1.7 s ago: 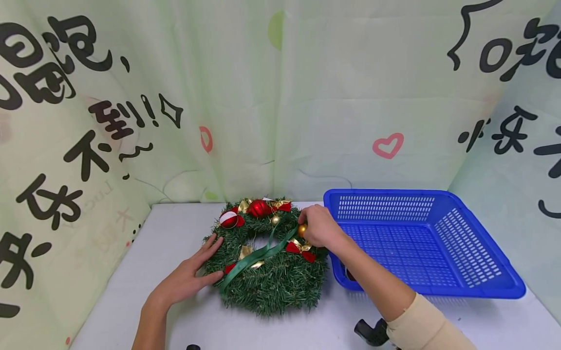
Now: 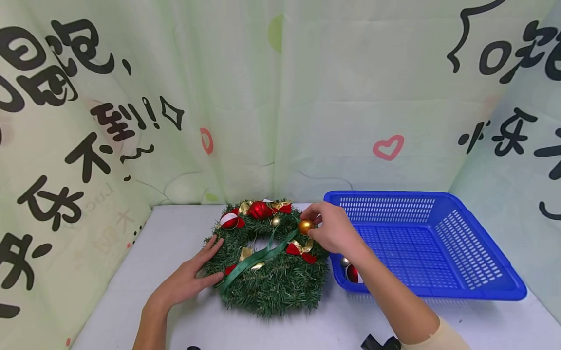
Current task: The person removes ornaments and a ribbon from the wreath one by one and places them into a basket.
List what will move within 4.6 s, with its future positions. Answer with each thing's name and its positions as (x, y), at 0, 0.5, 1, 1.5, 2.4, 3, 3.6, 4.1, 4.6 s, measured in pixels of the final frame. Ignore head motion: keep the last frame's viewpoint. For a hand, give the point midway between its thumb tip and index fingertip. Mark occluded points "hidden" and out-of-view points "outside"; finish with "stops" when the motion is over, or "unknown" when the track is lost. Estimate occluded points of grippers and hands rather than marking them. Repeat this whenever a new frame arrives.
orange-gold ball ornament: (306, 227) (310, 227) (323, 226) (333, 227) (344, 232) (351, 234) (353, 240) (352, 244) (349, 249)
right hand: (312, 226) (316, 226) (326, 225) (336, 225) (347, 231) (355, 236) (356, 242) (355, 247) (353, 249)

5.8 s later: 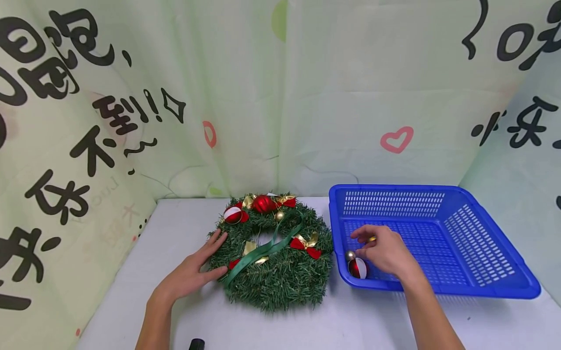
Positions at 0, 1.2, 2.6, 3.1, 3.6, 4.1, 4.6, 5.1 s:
right hand: (359, 245) (360, 222) (323, 202) (306, 202) (291, 201) (289, 206) (289, 211) (291, 215)

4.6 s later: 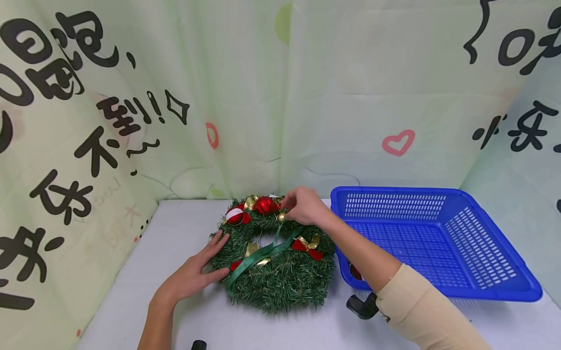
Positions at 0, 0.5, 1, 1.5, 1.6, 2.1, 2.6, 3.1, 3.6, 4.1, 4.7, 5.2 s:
small pale gold ball ornament: (281, 217) (281, 217) (281, 217) (281, 217) (281, 217) (282, 217) (282, 218) (282, 217) (282, 215) (282, 212) (284, 209) (291, 211)

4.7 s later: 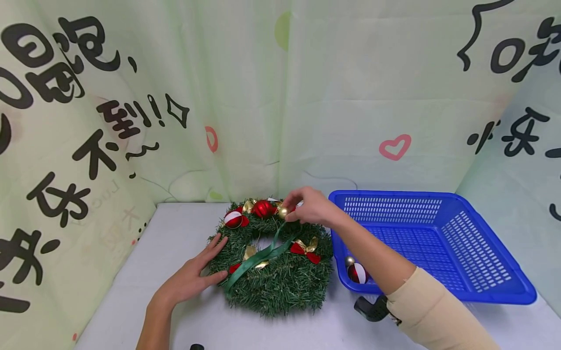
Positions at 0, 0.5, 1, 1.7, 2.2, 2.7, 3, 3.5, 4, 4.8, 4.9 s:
small pale gold ball ornament: (282, 212) (289, 214) (297, 216) (312, 222) (322, 225) (336, 226) (343, 228) (352, 235) (352, 244) (352, 248) (352, 249)
right hand: (292, 214) (298, 215) (305, 216) (320, 223) (330, 226) (341, 226) (348, 228) (357, 236) (358, 245) unknown

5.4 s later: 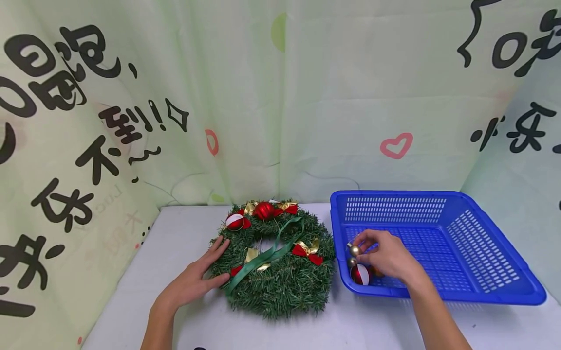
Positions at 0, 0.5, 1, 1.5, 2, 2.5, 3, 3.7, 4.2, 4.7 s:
right hand: (360, 252) (360, 253) (361, 254) (362, 252) (360, 243) (357, 229) (349, 217) (320, 210) (298, 213) (284, 212)

